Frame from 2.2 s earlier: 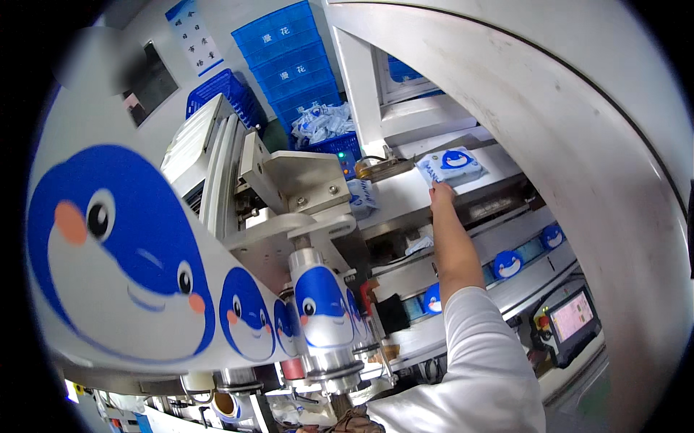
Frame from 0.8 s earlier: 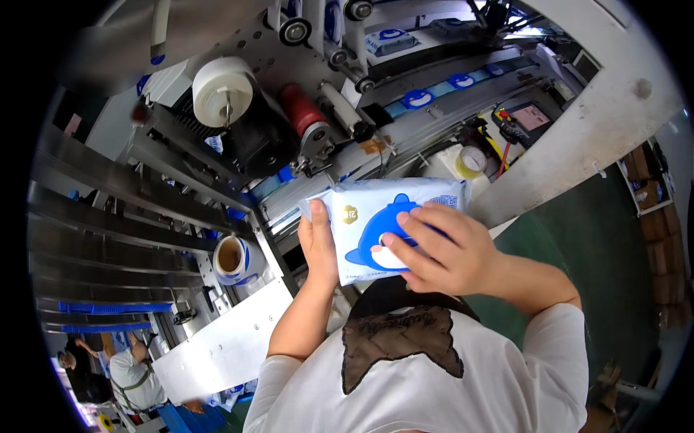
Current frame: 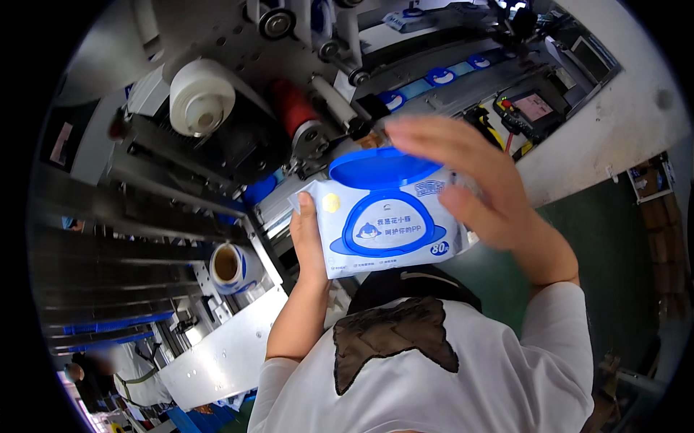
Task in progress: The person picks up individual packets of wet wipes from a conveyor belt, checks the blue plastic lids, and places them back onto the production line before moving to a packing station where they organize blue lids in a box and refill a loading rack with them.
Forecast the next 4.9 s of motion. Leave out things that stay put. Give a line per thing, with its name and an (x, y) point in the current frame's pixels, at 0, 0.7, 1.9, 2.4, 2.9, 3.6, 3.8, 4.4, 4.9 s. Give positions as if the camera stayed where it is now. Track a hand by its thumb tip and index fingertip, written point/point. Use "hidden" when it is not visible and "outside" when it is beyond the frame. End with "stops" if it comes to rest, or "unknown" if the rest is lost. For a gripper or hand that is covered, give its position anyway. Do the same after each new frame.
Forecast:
wet wipes pack with blue whale lid: (385, 222) (429, 49) (352, 28) (352, 28) hidden hidden hidden hidden hidden
white-framed glass door with handle: hidden hidden hidden hidden (649, 66) (649, 66) (649, 66) (668, 123) (647, 115)
white-framed glass door: hidden hidden hidden hidden (609, 47) (609, 47) (609, 47) (592, 40) (678, 175)
left hand: (301, 192)/(331, 189) (380, 178)/(376, 170) (334, 281)/(332, 280) (403, 293)/(402, 287) (542, 273)/(544, 266) (608, 131)/(595, 107) (609, 132)/(598, 111) (597, 117)/(594, 104) (625, 198)/(630, 184)
right hand: (438, 191)/(406, 154) (450, 76)/(435, 75) (369, 41)/(367, 42) (452, 205)/(444, 198) (570, 259)/(565, 250) (627, 236)/(624, 231) (631, 211)/(628, 207) (636, 185)/(631, 184) (639, 194)/(632, 188)

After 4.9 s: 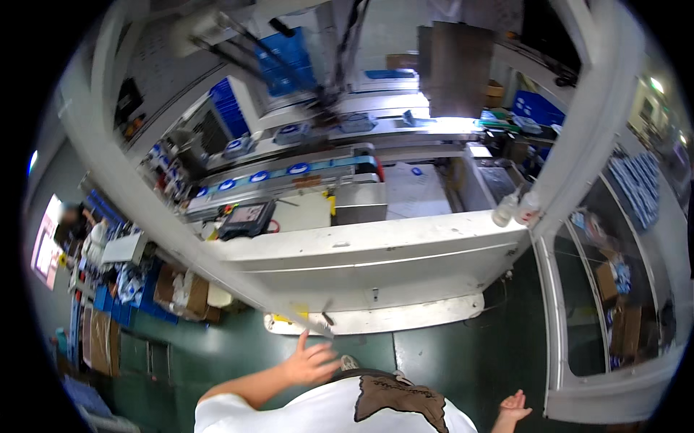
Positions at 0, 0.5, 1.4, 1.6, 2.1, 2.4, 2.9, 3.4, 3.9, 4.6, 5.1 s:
wet wipes pack with blue whale lid: hidden hidden hidden hidden hidden (203, 149) (203, 149) (203, 149) (281, 129) (233, 168) (225, 191)
white-framed glass door: (136, 249) (111, 306) (121, 303) stops
left hand: (330, 366)/(333, 350) (253, 423)/(243, 424) (236, 403)/(236, 407) (243, 340)/(240, 340) (236, 197)/(235, 195) (254, 164)/(256, 165) (275, 149)/(276, 152) (290, 148)/(292, 150) (289, 145)/(290, 147) (207, 181)/(212, 177) (214, 211)/(225, 208)
right hand: (530, 405)/(522, 391) (337, 287)/(334, 290) (289, 232)/(288, 227) (285, 238)/(284, 231) (290, 239)/(292, 231) (293, 241)/(296, 233) (294, 247)/(297, 241) (295, 253)/(299, 245) (289, 247)/(293, 239) (286, 223)/(288, 218) (267, 175)/(268, 177)

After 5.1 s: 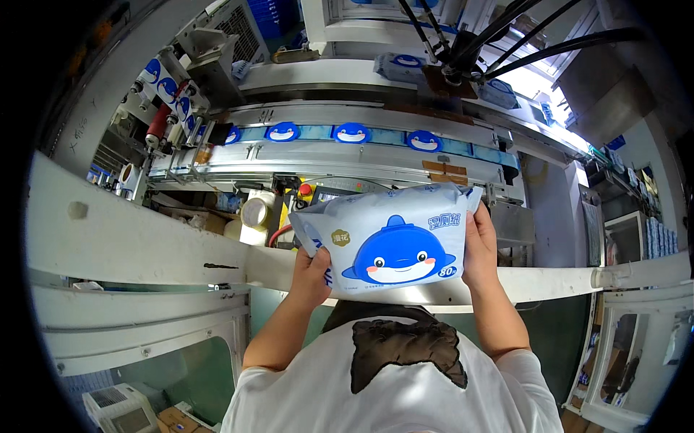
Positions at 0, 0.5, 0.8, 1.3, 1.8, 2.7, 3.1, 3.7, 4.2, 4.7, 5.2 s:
wet wipes pack with blue whale lid: (388, 242) (385, 239) (376, 236) (362, 239) (367, 235) (342, 74) (319, 70) (326, 70) (376, 70) (340, 161) (369, 249)
left hand: (318, 245)/(335, 231) (321, 235)/(341, 226) (317, 255)/(336, 231) (378, 286)/(370, 252) (365, 287)/(363, 253) (340, 68)/(339, 79) (315, 73)/(293, 83) (390, 73)/(394, 79) (357, 64)/(358, 65) (274, 172)/(288, 153) (348, 236)/(375, 216)
right hand: (467, 210)/(453, 203) (458, 249)/(483, 191) (444, 239)/(463, 178) (391, 279)/(386, 244) (420, 174)/(417, 194) (417, 270)/(426, 248) (421, 277)/(430, 256) (418, 273)/(428, 252) (415, 271)/(424, 252) (424, 224)/(427, 207) (461, 225)/(461, 215)

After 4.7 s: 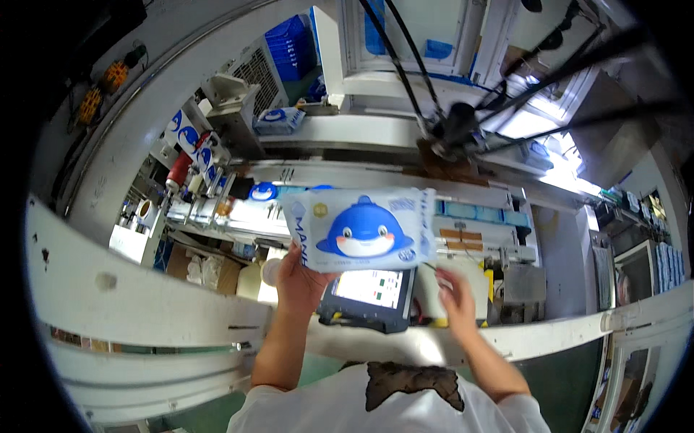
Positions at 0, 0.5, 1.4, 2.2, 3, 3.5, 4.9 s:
wet wipes pack with blue whale lid: (360, 228) (389, 320) (390, 320) (335, 195) (389, 124) (337, 127) (358, 140)
left hand: (298, 246)/(312, 226) (371, 311)/(395, 291) (399, 347)/(407, 320) (322, 198)/(324, 192) (376, 113)/(382, 121) (345, 123)/(331, 132) (323, 153)/(326, 151)
right hand: (442, 294)/(444, 277) (478, 307)/(478, 297) (442, 296)/(442, 298) (399, 305)/(401, 269) (433, 343)/(440, 328) (430, 339)/(434, 327) (425, 332)/(434, 316)

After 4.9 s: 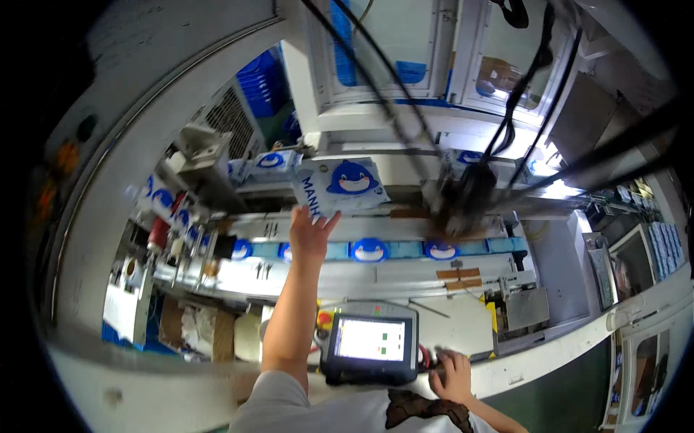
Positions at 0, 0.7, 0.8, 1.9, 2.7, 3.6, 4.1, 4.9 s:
wet wipes pack with blue whale lid: (340, 185) (402, 394) (404, 395) (376, 362) (305, 162) (394, 162) (323, 223) (406, 391)
left hand: (306, 208)/(309, 205) (383, 385)/(403, 360) (394, 382)/(416, 356) (386, 391)/(371, 356) (302, 163)/(302, 173) (370, 169)/(369, 172) (275, 257)/(286, 240) (417, 399)/(415, 367)
right hand: (434, 374)/(441, 357) (497, 363)/(479, 360) (494, 372)/(485, 364) (412, 378)/(405, 346) (442, 369)/(450, 346) (438, 375)/(446, 353) (438, 365)/(439, 347) (505, 380)/(517, 358)

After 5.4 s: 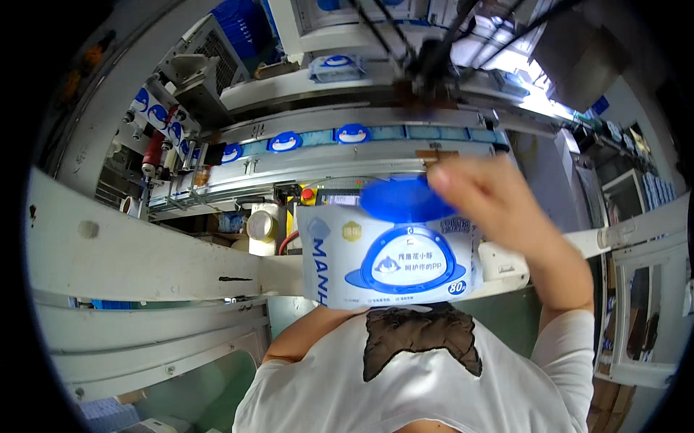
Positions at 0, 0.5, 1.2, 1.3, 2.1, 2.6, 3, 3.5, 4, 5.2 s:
wet wipes pack with blue whale lid: (390, 254) (331, 181) (297, 76) (296, 83) (392, 74) (320, 78) (351, 155) (375, 216) (394, 233) (294, 104)
left hand: (391, 267)/(391, 232) (331, 235)/(329, 203) (295, 73)/(295, 88) (297, 81)/(292, 98) (367, 78)/(368, 86) (290, 93)/(298, 90) (283, 189)/(301, 167) (409, 254)/(378, 208) (402, 236)/(405, 204) (289, 101)/(293, 105)
right hand: (432, 183)/(438, 201) (355, 212)/(350, 170) (428, 262)/(436, 240) (431, 266)/(439, 243) (428, 268)/(440, 246) (424, 257)/(431, 236) (442, 180)/(439, 158) (455, 227)/(466, 174) (446, 161)/(448, 174) (423, 253)/(431, 232)

